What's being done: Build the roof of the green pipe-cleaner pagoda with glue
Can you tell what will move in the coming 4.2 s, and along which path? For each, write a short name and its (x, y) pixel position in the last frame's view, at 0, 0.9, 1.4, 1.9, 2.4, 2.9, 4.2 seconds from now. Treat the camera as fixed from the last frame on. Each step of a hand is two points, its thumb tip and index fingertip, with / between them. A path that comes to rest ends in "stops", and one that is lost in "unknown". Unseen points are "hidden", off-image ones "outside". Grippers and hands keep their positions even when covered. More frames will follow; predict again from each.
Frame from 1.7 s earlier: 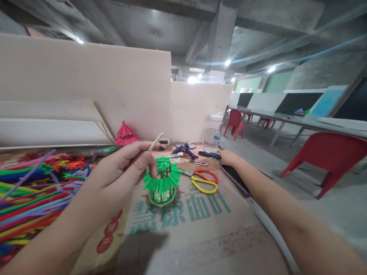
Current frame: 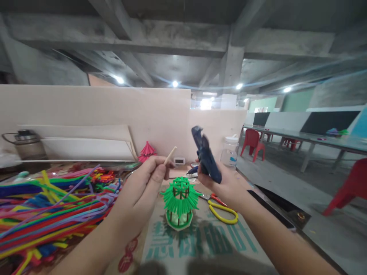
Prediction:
thin wooden stick: (169, 157) (191, 173) (199, 175) (196, 169) (183, 164) (180, 165) (128, 194)
dark blue cutting pliers: (205, 155) (197, 176) (201, 178) (200, 175) (198, 169) (195, 170) (179, 177)
left hand: (167, 166)/(172, 171) (172, 184)/(181, 189) (180, 186)/(183, 195) (180, 182)/(185, 187) (174, 180)/(178, 166) (167, 178)/(174, 164) (188, 176)/(185, 174)
right hand: (196, 173)/(197, 163) (202, 180)/(203, 166) (205, 180)/(208, 174) (197, 184)/(205, 177) (189, 185)/(195, 189) (187, 187)/(193, 192) (172, 200)/(172, 194)

